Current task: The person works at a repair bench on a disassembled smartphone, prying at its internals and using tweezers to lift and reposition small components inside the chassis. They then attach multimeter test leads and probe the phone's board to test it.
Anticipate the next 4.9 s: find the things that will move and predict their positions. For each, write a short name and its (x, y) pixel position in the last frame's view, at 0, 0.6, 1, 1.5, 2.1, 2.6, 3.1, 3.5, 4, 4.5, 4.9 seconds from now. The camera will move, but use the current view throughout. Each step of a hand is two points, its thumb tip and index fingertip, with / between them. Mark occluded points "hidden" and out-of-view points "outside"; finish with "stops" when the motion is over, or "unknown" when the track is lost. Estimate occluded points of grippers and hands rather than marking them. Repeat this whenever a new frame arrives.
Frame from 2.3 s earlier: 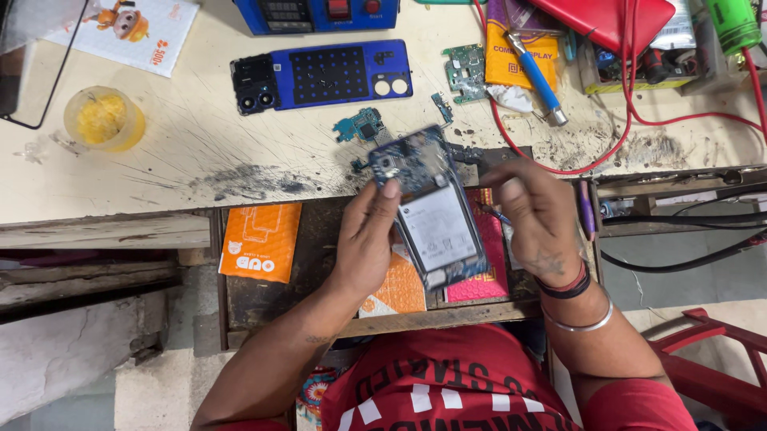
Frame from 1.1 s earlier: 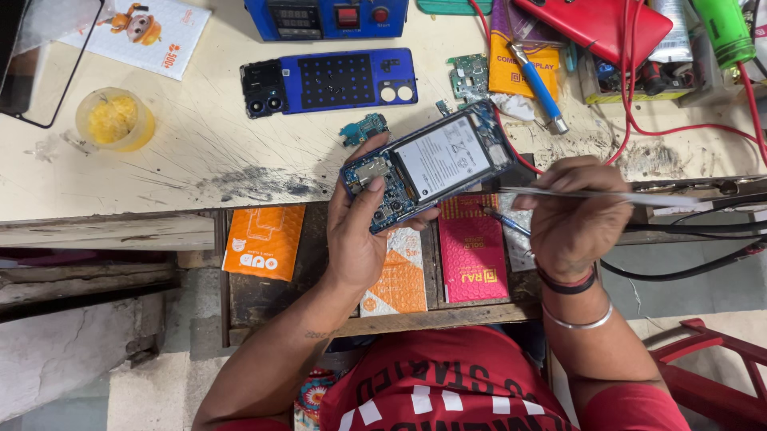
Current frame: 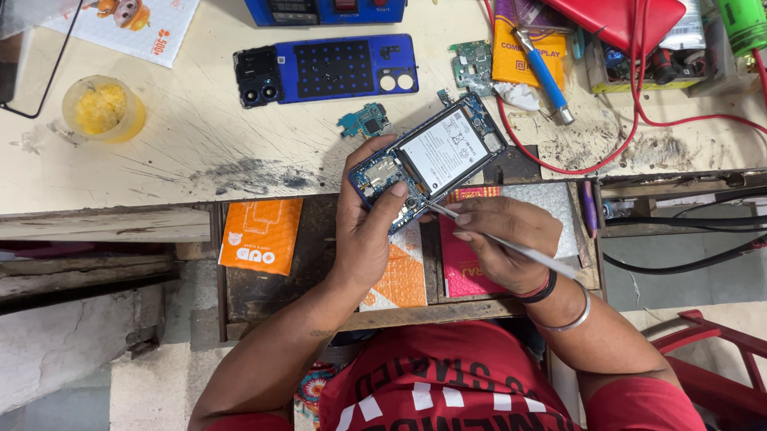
opened smartphone chassis with white battery: (428, 163) (423, 157) (421, 154) (423, 155) (422, 153) (421, 157) (425, 156) (436, 175) (440, 182) (409, 181) (410, 190)
metal tweezers: (503, 243) (476, 251) (466, 248) (476, 241) (460, 248) (460, 244) (487, 236) (583, 229) (546, 206) (500, 221) (498, 217)
phone main circuit board: (386, 192) (378, 186) (376, 182) (379, 183) (377, 180) (377, 183) (383, 185) (386, 193) (396, 164) (375, 145) (381, 151)
left hand: (401, 184)/(391, 139) (389, 180)/(381, 135) (386, 176)/(379, 131) (390, 177)/(381, 132) (386, 173)/(380, 130) (387, 175)/(380, 134) (381, 167)/(386, 130) (377, 168)/(403, 140) (365, 176)/(404, 151) (390, 176)/(401, 161) (404, 184)/(410, 170)
right hand: (457, 228)/(466, 219) (442, 228)/(439, 224) (443, 228)/(430, 223) (437, 224)/(436, 214) (438, 229)/(428, 220) (430, 224)/(429, 216) (452, 218)/(456, 204) (566, 177)/(550, 152) (506, 167)/(505, 150) (461, 198)/(467, 188) (458, 198)/(469, 186)

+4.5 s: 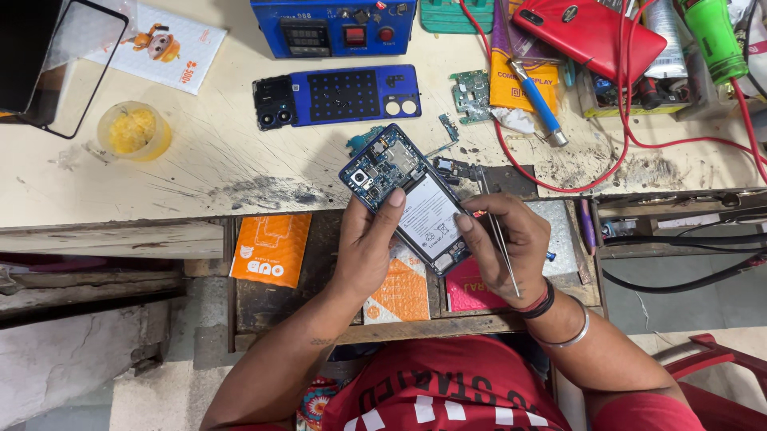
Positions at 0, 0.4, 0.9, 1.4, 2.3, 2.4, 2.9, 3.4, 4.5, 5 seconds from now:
opened smartphone chassis with white battery: (413, 201) (414, 209) (439, 245) (436, 243) (434, 238) (434, 237) (433, 235) (433, 235) (433, 239) (436, 240)
metal tweezers: (501, 239) (499, 235) (497, 235) (502, 229) (502, 228) (502, 228) (501, 226) (484, 229) (476, 236) (476, 243)
phone main circuit board: (381, 166) (387, 172) (433, 208) (427, 201) (427, 195) (428, 195) (431, 188) (437, 190) stops
small square camera module: (360, 178) (368, 180) (417, 206) (406, 196) (407, 190) (409, 189) (410, 178) (423, 179) stops
left hand: (395, 196)/(405, 182) (408, 204)/(414, 191) (441, 236)/(435, 219) (431, 226)/(430, 189) (428, 220)/(424, 184) (429, 220)/(424, 180) (429, 215)/(419, 168) (433, 217)/(418, 172) (424, 214)/(419, 174) (427, 217)/(424, 176)

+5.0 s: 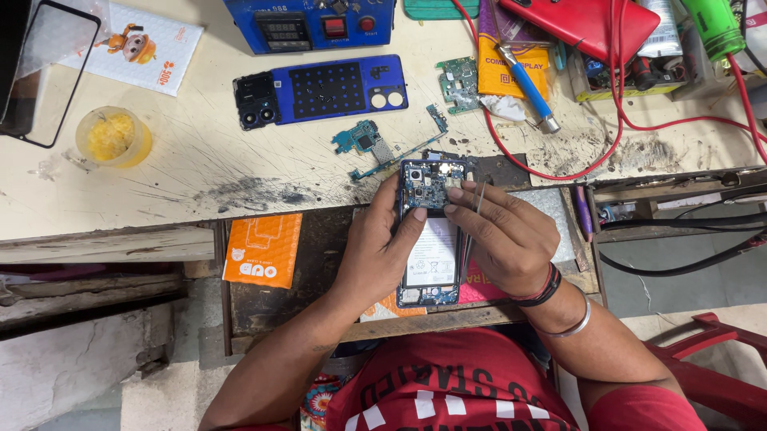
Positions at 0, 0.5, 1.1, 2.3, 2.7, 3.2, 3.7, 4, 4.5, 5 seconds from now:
opened smartphone chassis with white battery: (430, 233) (436, 245) (426, 288) (426, 268) stops
metal tweezers: (471, 235) (505, 237) (551, 203) (525, 200) (495, 218) (502, 226) (489, 230) stops
phone main circuit board: (433, 187) (470, 179) (500, 161) (467, 162) (434, 199) (435, 194) (433, 203) stops
left hand: (421, 210)/(416, 168) (430, 217)/(432, 181) (453, 260)/(451, 230) (439, 249)/(434, 219) (426, 216)/(428, 194) (418, 209)/(403, 175) (413, 205)/(402, 176) (412, 205)/(402, 184) (416, 212)/(413, 201) (414, 209)/(407, 202)
right hand: (460, 213)/(452, 203) (501, 186)/(506, 180) (534, 171)/(545, 167) (502, 171)/(508, 161) (464, 199)/(466, 189) (469, 203)/(478, 197) (459, 219)/(466, 212) stops

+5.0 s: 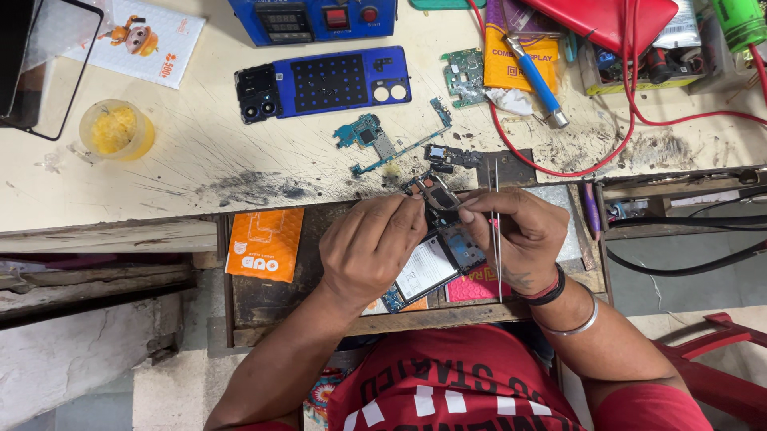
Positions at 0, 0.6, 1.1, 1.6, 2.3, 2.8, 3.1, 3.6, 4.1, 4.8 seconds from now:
metal tweezers: (496, 229) (497, 222) (499, 219) (498, 216) (514, 213) (513, 208) (520, 207) (514, 200) (502, 212) (498, 214)
phone main circuit board: (433, 196) (437, 190) (438, 189) (441, 184) (457, 171) (456, 169) (460, 163) (457, 159) (438, 171) (442, 195)
left hand: (419, 203)/(412, 196) (410, 197)/(407, 194) (411, 199)/(405, 192) (415, 194)/(405, 185) (422, 219)/(415, 214) (415, 225)/(418, 222) (426, 220)/(429, 205) (285, 80)/(297, 63) (408, 172)/(400, 140) (419, 197)/(423, 185)
right hand: (465, 210)/(474, 204) (469, 195)/(475, 190) (472, 190)/(479, 185) (472, 187)/(482, 183) (491, 180)/(499, 178) (491, 176)/(498, 174) (496, 172)/(504, 169) (491, 170)/(499, 166) (474, 180)/(480, 174) (471, 192)/(475, 185)

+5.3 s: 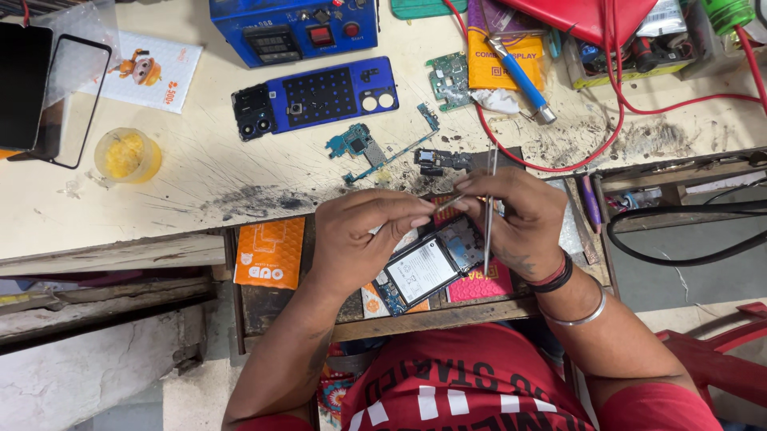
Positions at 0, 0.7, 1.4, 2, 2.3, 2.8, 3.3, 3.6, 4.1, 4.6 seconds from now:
metal tweezers: (489, 211) (493, 211) (491, 211) (485, 210) (479, 218) (474, 221) (468, 229) (464, 239) (471, 249) (469, 235)
phone main circuit board: (447, 206) (445, 204) (443, 204) (439, 204) (435, 206) (432, 211) (426, 226) (429, 231) (434, 226) (436, 215)
left hand: (422, 214)/(427, 204) (422, 227)/(426, 214) (417, 225)/(423, 217) (414, 217)/(418, 209) (414, 220)/(415, 214) (411, 217)/(410, 209) (416, 212)/(410, 210) (422, 218)/(415, 214) (425, 217)/(420, 208) (434, 226)/(426, 206)
right hand: (461, 202)/(470, 188) (478, 198)/(469, 201) (481, 197)/(470, 199) (475, 201)/(464, 200) (475, 207)/(458, 203) (464, 212)/(452, 207) (439, 226)/(447, 209) (432, 246)/(442, 217) (432, 237)/(445, 213) (434, 226)/(448, 205)

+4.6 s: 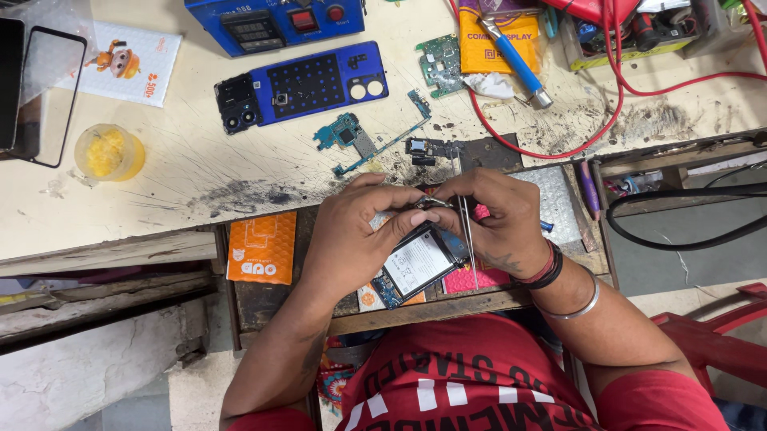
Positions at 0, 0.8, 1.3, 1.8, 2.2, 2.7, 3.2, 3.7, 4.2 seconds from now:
metal tweezers: (465, 224) (475, 208) (486, 207) (466, 209) (485, 205) (486, 209) (489, 202) (485, 202) (502, 181)
phone main circuit board: (431, 205) (429, 191) (434, 185) (422, 172) (441, 185) (448, 182) (449, 189) (450, 189) (455, 178)
left hand: (429, 216)/(421, 195) (306, 121)/(299, 115) (291, 96)/(288, 81) (423, 193)/(421, 151) (442, 207)/(433, 159) (446, 214)/(442, 167) (451, 213)/(448, 168) (458, 213)/(449, 165) (457, 200)/(454, 158)
right hand: (429, 216)/(443, 194) (439, 190)/(446, 172) (444, 188)/(455, 173) (436, 207)/(442, 193) (451, 193)/(461, 184) (452, 194)/(465, 182) (458, 188)/(467, 178) (460, 184)/(472, 174) (481, 144)/(487, 137)

